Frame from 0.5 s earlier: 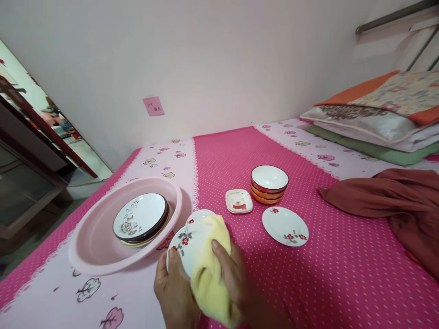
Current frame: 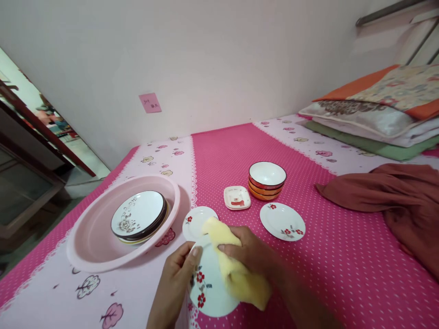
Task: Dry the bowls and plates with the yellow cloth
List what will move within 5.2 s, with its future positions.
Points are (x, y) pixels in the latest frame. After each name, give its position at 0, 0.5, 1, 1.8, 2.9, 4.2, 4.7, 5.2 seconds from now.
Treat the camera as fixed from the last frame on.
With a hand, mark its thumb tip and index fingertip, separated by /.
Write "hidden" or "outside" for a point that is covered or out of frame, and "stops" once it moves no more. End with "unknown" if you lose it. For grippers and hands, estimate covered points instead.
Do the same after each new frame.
yellow cloth: (235, 267) (211, 272) (233, 260) (240, 257) hidden (222, 258) (217, 259) (228, 261)
small white plate with red flowers: (214, 279) (191, 252) (211, 263) (209, 251) (180, 247) (196, 257) (207, 271) (203, 253)
left hand: (200, 245)/(204, 245) (170, 246)/(177, 249) (192, 236)/(198, 240) (192, 236)/(195, 237) (160, 246)/(176, 228) (169, 253)/(184, 234) (200, 258)/(215, 245) (178, 247)/(190, 233)
right hand: (218, 246)/(214, 244) (208, 235)/(201, 238) (219, 238)/(216, 236) (227, 240)/(227, 246) unknown

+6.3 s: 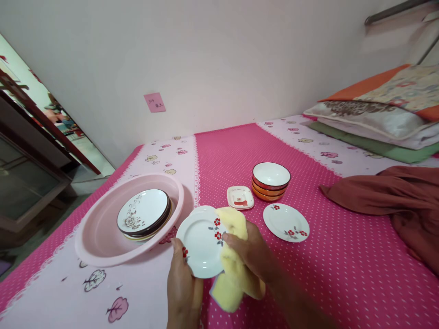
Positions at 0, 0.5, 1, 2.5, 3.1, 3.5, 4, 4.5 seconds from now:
yellow cloth: (233, 260) (222, 237) (220, 257) (276, 256) stops
small white plate with red flowers: (203, 244) (207, 243) (203, 241) (246, 226) (297, 205) (290, 217) (284, 218) (281, 219)
left hand: (182, 237)/(191, 224) (201, 237)/(208, 224) (190, 239)/(204, 224) (203, 234)/(211, 222) (189, 239)/(191, 228) (186, 240)/(188, 229) stops
right hand: (223, 231)/(220, 222) (221, 231)/(218, 217) (207, 281)/(215, 280) (260, 210)/(267, 218) (320, 200)/(325, 210) (309, 211)/(307, 216) (308, 217)/(308, 218) (298, 212)/(300, 213)

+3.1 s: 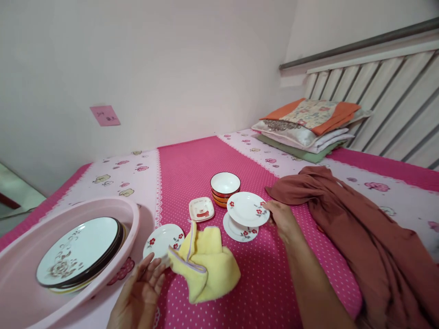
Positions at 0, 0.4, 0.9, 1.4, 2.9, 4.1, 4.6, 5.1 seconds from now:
yellow cloth: (208, 265) (208, 265) (208, 265) (208, 265) (196, 267) (191, 265) (155, 244) (156, 267)
small white plate with red flowers: (248, 209) (247, 220) (243, 223) (242, 224) stops
small white plate with red flowers: (163, 244) (163, 244) (163, 244) (163, 244) (164, 247) hidden (181, 272) (181, 278)
left hand: (144, 272)/(146, 257) (141, 274)/(142, 260) (142, 275)/(142, 261) (140, 274)/(143, 262) (154, 257)/(148, 263) unknown
right hand: (261, 203)/(265, 211) (258, 213)/(258, 217) (258, 219)/(258, 220) (252, 215)/(254, 216) (187, 269)/(185, 254) (203, 262)/(196, 256) (181, 245)/(183, 222) (154, 310)/(140, 270)

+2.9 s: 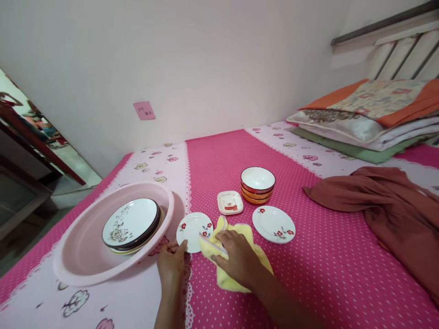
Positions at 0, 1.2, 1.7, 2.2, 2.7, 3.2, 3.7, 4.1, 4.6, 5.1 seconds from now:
yellow cloth: (233, 256) (229, 252) (204, 225) (201, 247) (202, 235) (203, 256) (201, 260) (197, 260) stops
small white plate with red flowers: (194, 231) hidden (211, 256) (212, 262) (212, 268) (199, 253) (199, 263) (189, 255) (183, 259) (187, 262)
right hand: (216, 255)/(214, 241) (232, 252)/(225, 245) (214, 232)/(215, 210) (190, 285)/(177, 247) (206, 242)/(204, 217) (205, 232)/(203, 234) (204, 241)/(204, 239) unknown

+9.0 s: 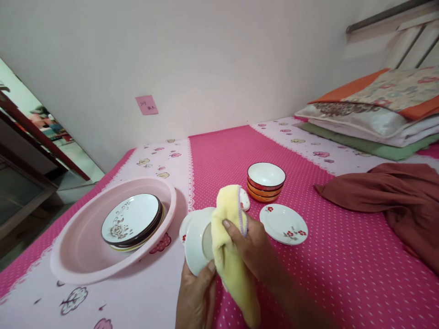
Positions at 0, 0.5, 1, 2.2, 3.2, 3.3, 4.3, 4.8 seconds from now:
yellow cloth: (232, 247) (207, 236) (208, 265) (256, 259) stops
small white plate with red flowers: (204, 243) (190, 240) (187, 240) (221, 243) (218, 235) (217, 234) (279, 219) (281, 221)
left hand: (216, 256)/(199, 229) (194, 250)/(201, 233) (163, 250)/(175, 237) (216, 258)/(219, 228) (203, 243)/(196, 228) (203, 243)/(195, 228) (190, 240)/(188, 234) (178, 247)/(175, 243)
right hand: (224, 220)/(223, 220) (213, 255)/(205, 236) (218, 278)/(206, 286) unknown

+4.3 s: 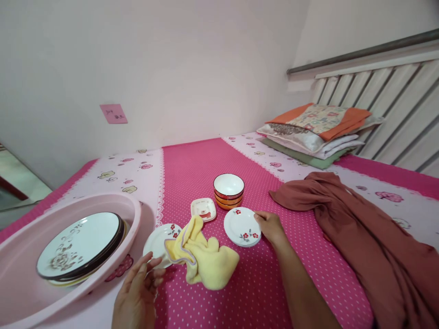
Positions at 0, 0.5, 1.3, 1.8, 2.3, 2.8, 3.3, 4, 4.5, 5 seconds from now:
yellow cloth: (204, 256) (204, 256) (196, 253) (172, 244) (170, 256) (166, 256) (161, 255) (150, 272) (160, 276) (159, 266)
small white plate with red flowers: (160, 243) (160, 243) (158, 248) (168, 271) (166, 274) (144, 265) (158, 273) (145, 269) (135, 267) (153, 280)
left hand: (151, 259)/(151, 254) (138, 269)/(136, 265) (152, 257)/(142, 264) (167, 256)/(169, 245) (167, 258)/(171, 246) (129, 267)/(139, 249) (155, 257)/(160, 244) (146, 264)/(157, 251) (116, 266)/(137, 247) (150, 256)/(161, 242)
right hand: (250, 211)/(251, 214) (256, 216)/(253, 216) (202, 252)/(194, 245) (184, 249)/(181, 227) (180, 247)/(180, 227) unknown

